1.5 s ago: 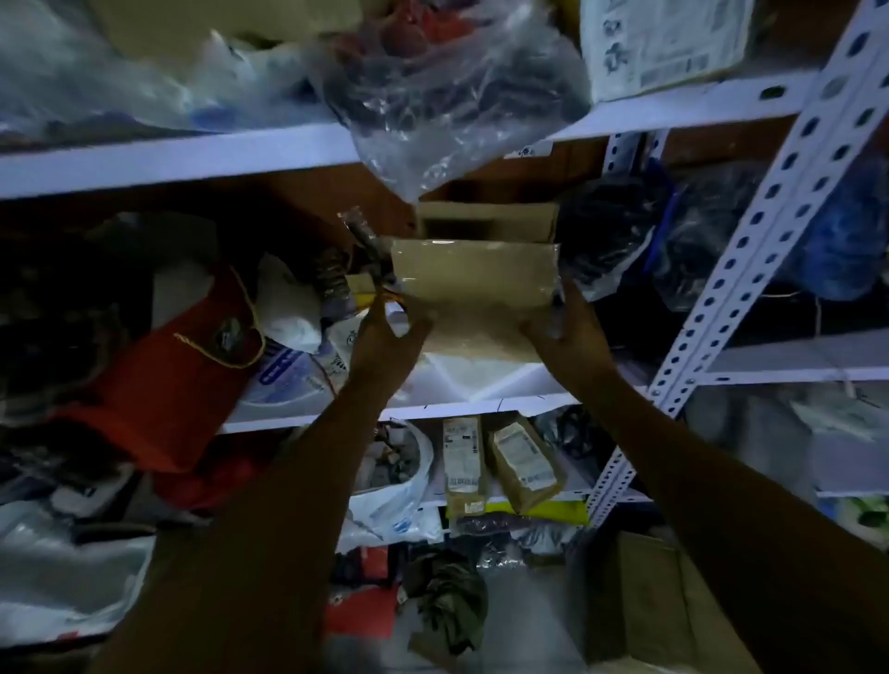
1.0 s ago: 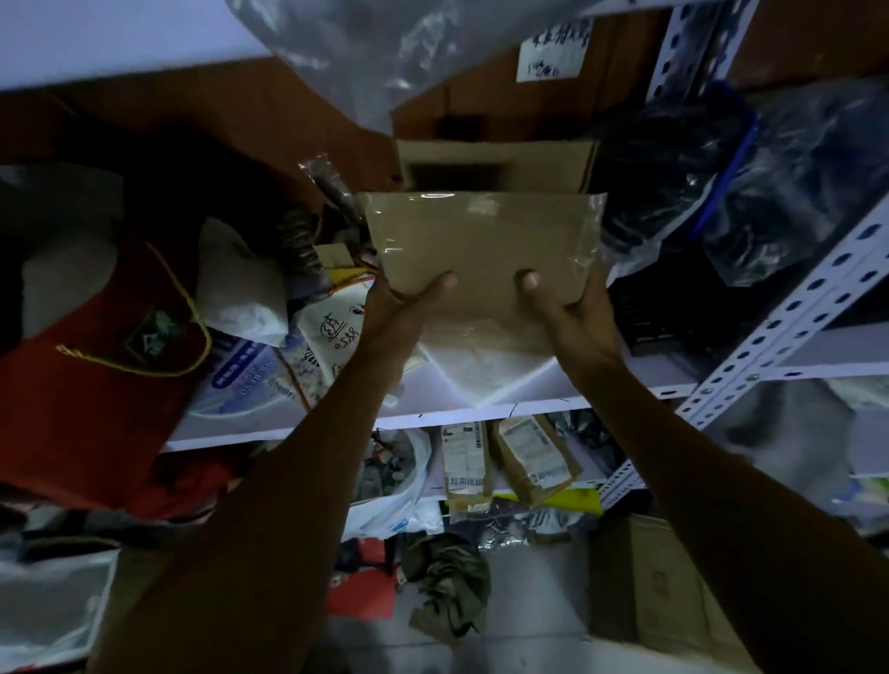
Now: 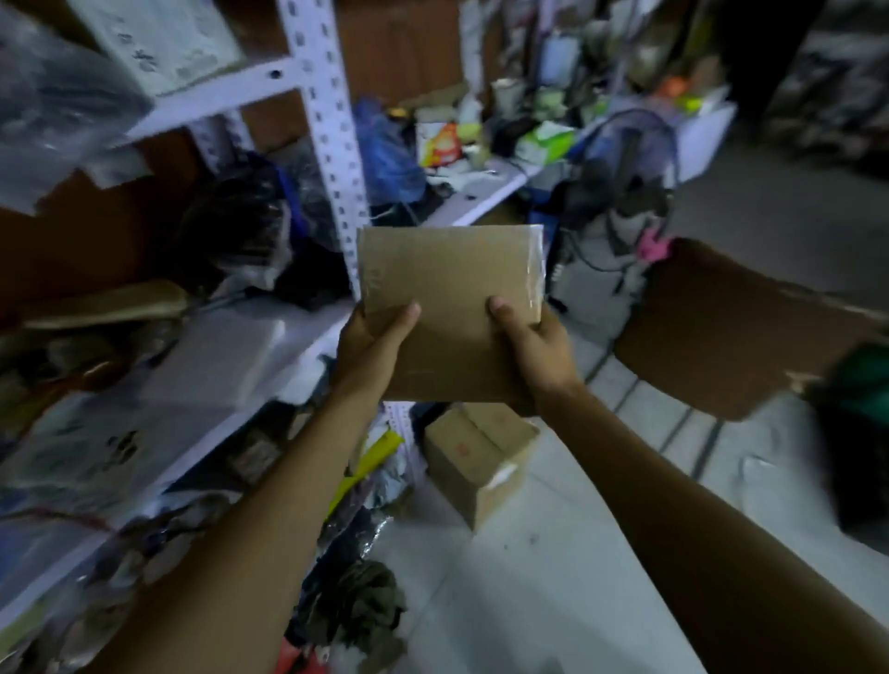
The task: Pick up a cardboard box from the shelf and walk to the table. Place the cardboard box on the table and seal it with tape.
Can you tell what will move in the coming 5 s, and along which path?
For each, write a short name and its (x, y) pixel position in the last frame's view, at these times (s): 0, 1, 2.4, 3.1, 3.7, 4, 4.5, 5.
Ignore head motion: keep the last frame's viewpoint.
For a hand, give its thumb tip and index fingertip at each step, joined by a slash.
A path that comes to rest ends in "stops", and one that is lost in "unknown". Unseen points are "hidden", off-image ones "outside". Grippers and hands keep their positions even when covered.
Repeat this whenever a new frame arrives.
taped brown cardboard box: (450, 314) outside hidden hidden hidden hidden outside outside
left hand: (414, 304)/(397, 294) outside unknown
right hand: (493, 293)/(511, 287) outside unknown

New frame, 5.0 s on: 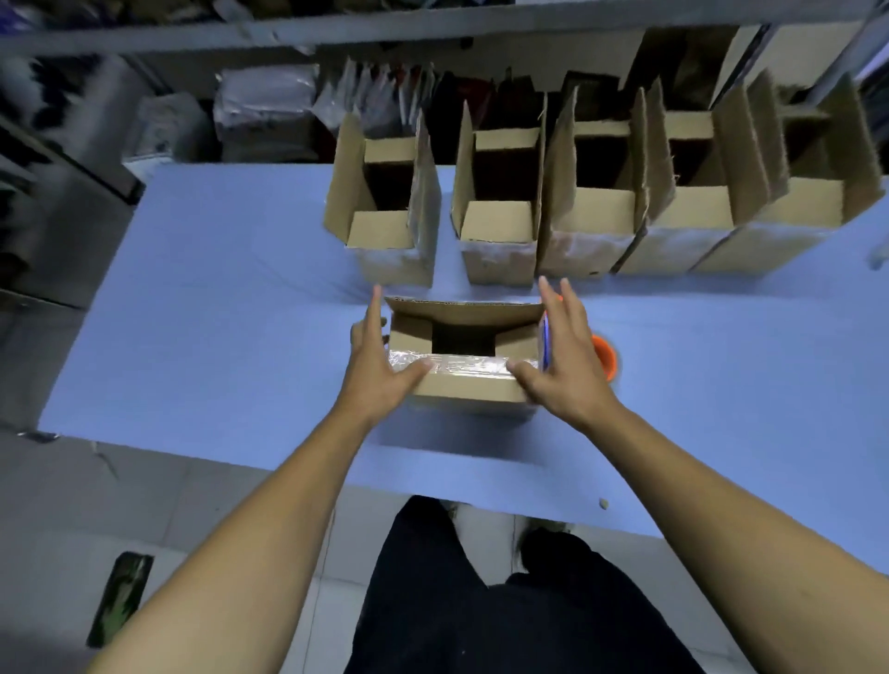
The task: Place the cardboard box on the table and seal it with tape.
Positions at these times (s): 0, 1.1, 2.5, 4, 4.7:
taped brown cardboard box: (464, 357) (466, 361) (476, 376) (484, 372) (512, 378)
orange and blue tape dispenser: (597, 356) (578, 332) (482, 307) (498, 331) (492, 328)
left hand: (429, 359)/(375, 285) (448, 392)/(441, 325) (409, 283)/(418, 285) (425, 333)/(431, 347) (442, 312)/(451, 315)
right hand: (511, 364)/(536, 284) (570, 360)/(563, 323) (482, 334)/(494, 292) (488, 349)/(488, 290) (479, 339)/(481, 288)

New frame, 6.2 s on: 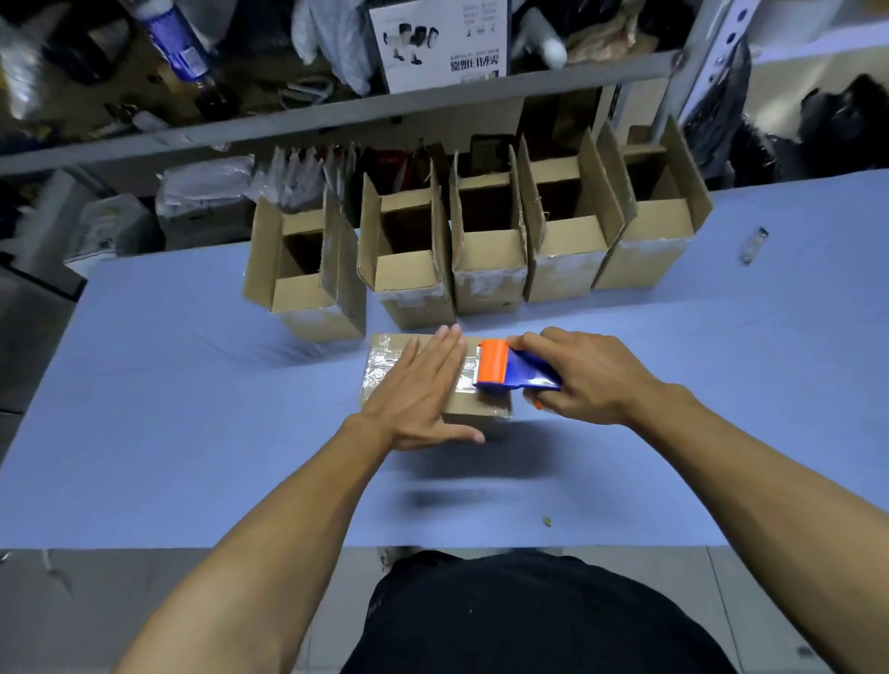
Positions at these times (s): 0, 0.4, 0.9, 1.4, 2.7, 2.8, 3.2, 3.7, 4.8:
taped brown cardboard box: (436, 381) (435, 383) (445, 376) (451, 380) (447, 391) (445, 389) (443, 386) (438, 421) (451, 453)
orange and blue tape dispenser: (521, 368) (521, 376) (558, 386) (568, 396) (545, 388) (542, 390) (556, 401) (573, 374) (493, 345)
left hand: (484, 432)/(463, 337) (506, 426)/(479, 328) (531, 420)/(512, 331) (526, 419)/(505, 332) (507, 372)/(508, 346) (511, 373)/(510, 350) (509, 368)/(505, 336) (467, 370)/(448, 362) (447, 337)/(448, 341)
right hand: (528, 386)/(507, 337) (527, 396)/(512, 340) (564, 404)/(551, 356) (556, 406)/(551, 363) (526, 386)/(538, 362) (522, 386)/(537, 367) (530, 411)/(540, 384) (548, 358)/(562, 332) (468, 355)/(482, 291)

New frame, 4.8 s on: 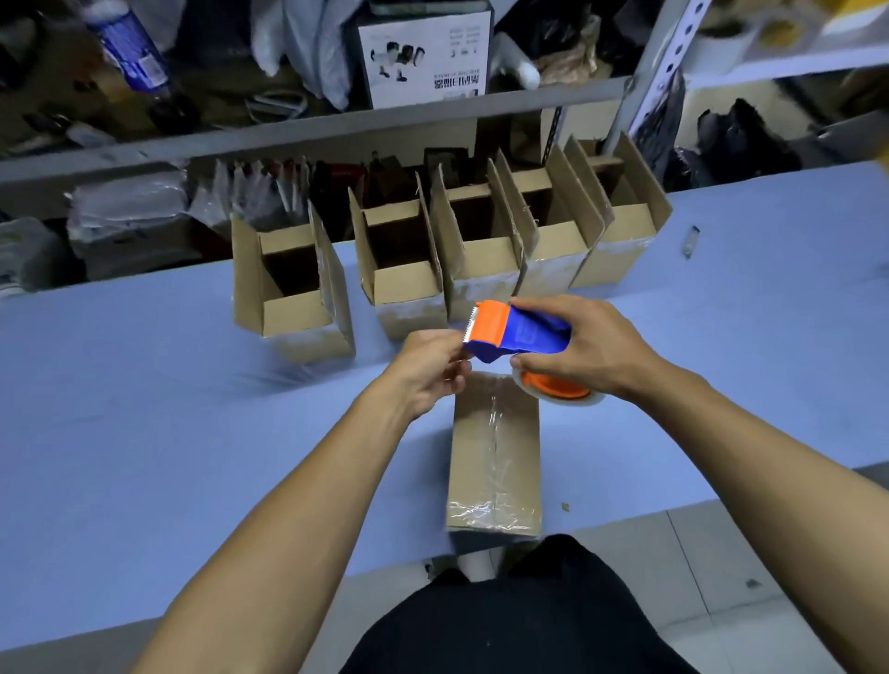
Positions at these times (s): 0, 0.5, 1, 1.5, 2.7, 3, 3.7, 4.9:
taped brown cardboard box: (495, 456) (495, 456) (494, 451) (504, 449) (543, 457) (539, 454) (511, 445) (490, 378)
orange and blue tape dispenser: (531, 346) (589, 356) (601, 365) (621, 366) (706, 382) (655, 373) (605, 385) (605, 385)
left hand: (474, 345)/(480, 347) (436, 352)/(445, 355) (445, 367)/(453, 373) (471, 374)/(464, 359) (548, 415)/(494, 360) (527, 404)/(481, 356) (469, 364)/(470, 365) (438, 328)/(419, 314)
right hand: (514, 358)/(510, 297) (552, 372)/(538, 315) (558, 388)/(540, 333) (558, 395)/(546, 341) (575, 384)/(571, 349) (571, 388)/(571, 350) (555, 382)/(541, 383) (503, 309)/(497, 308)

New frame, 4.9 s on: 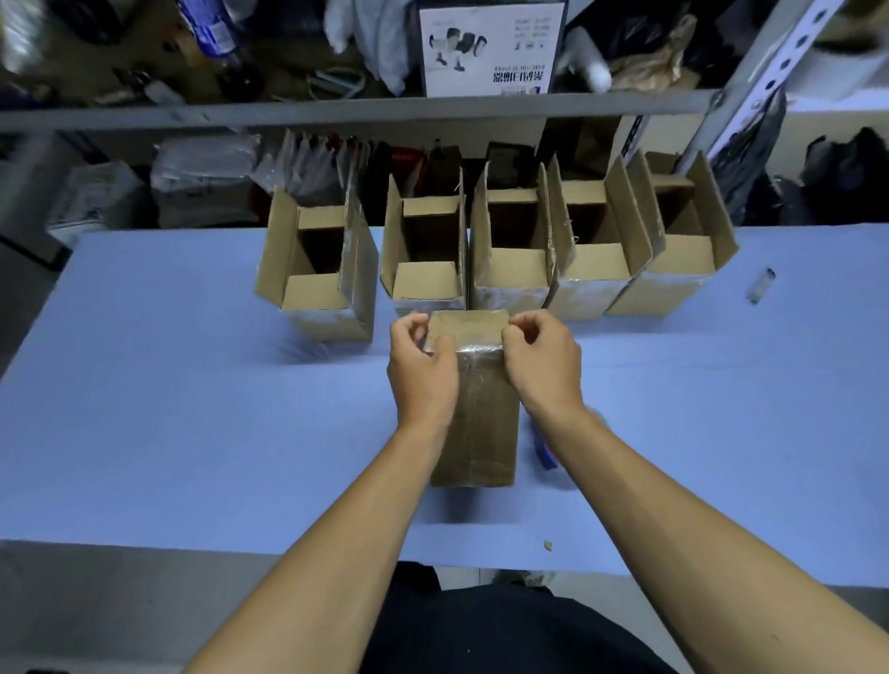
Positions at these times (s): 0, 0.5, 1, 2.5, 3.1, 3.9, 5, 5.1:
taped brown cardboard box: (472, 400) (476, 413) (444, 394) (471, 436) (483, 443) (472, 446) stops
orange and blue tape dispenser: (553, 447) (553, 447) (553, 447) (553, 447) (605, 402) (498, 354) (530, 347) (535, 347)
left hand: (440, 334)/(424, 317) (446, 367)/(459, 365) (372, 342)/(359, 318) (474, 413)/(447, 385) (482, 422)/(463, 367) (470, 301)/(468, 307) (404, 350)/(410, 355) (407, 353)/(412, 357)
right hand: (512, 328)/(507, 324) (504, 348)/(498, 325) (487, 392)/(509, 394) (516, 401)/(527, 402) (589, 406)/(587, 381) (507, 370)/(542, 336) (541, 370)/(529, 316) (545, 369)/(535, 316)

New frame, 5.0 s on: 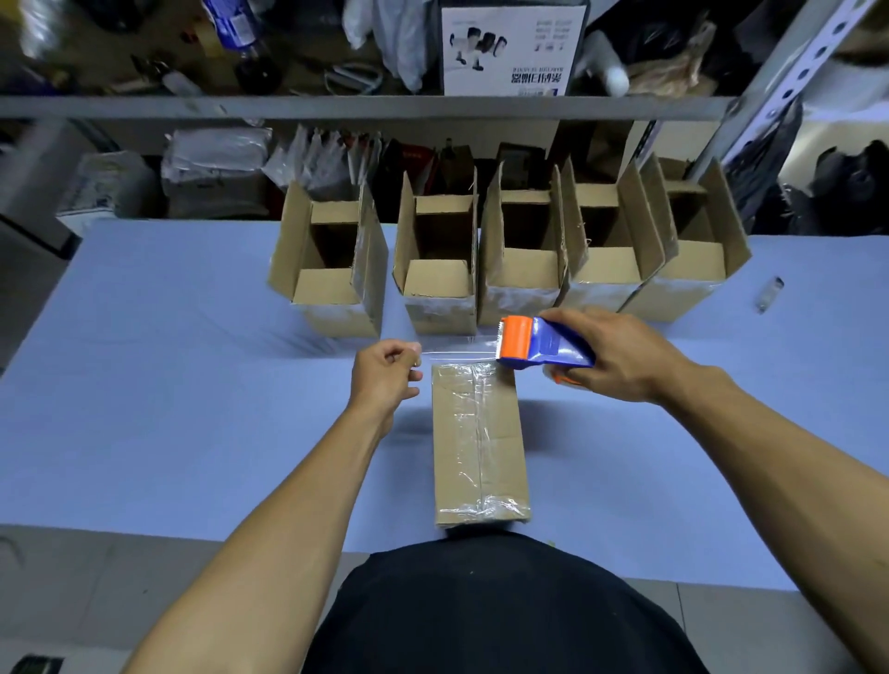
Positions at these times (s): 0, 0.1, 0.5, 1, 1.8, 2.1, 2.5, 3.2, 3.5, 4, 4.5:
taped brown cardboard box: (479, 443) (479, 443) (478, 442) (477, 443) (469, 445) (472, 444) (468, 444) (465, 416) (446, 352) (448, 366) (462, 388)
orange and blue tape dispenser: (547, 346) (551, 348) (562, 358) (561, 371) (564, 378) (557, 378) (557, 395) (576, 413) stops
left hand: (415, 346)/(420, 352) (418, 349)/(423, 354) (442, 351)/(421, 371) (548, 427)/(501, 347) (514, 426)/(510, 352) (529, 421)/(508, 352) (450, 369)/(433, 352) (435, 323)/(434, 344) (413, 340)/(415, 347) (444, 374)/(418, 344) (416, 367)/(424, 348)
right hand: (552, 371)/(541, 316) (555, 370)/(547, 316) (562, 380)/(559, 330) (558, 393)/(566, 352) (555, 386)/(555, 345) (541, 394)/(554, 359) (567, 413)/(562, 382) (502, 318)/(503, 340) (486, 329)/(492, 348) (453, 373)/(476, 344) (472, 434)/(494, 355)

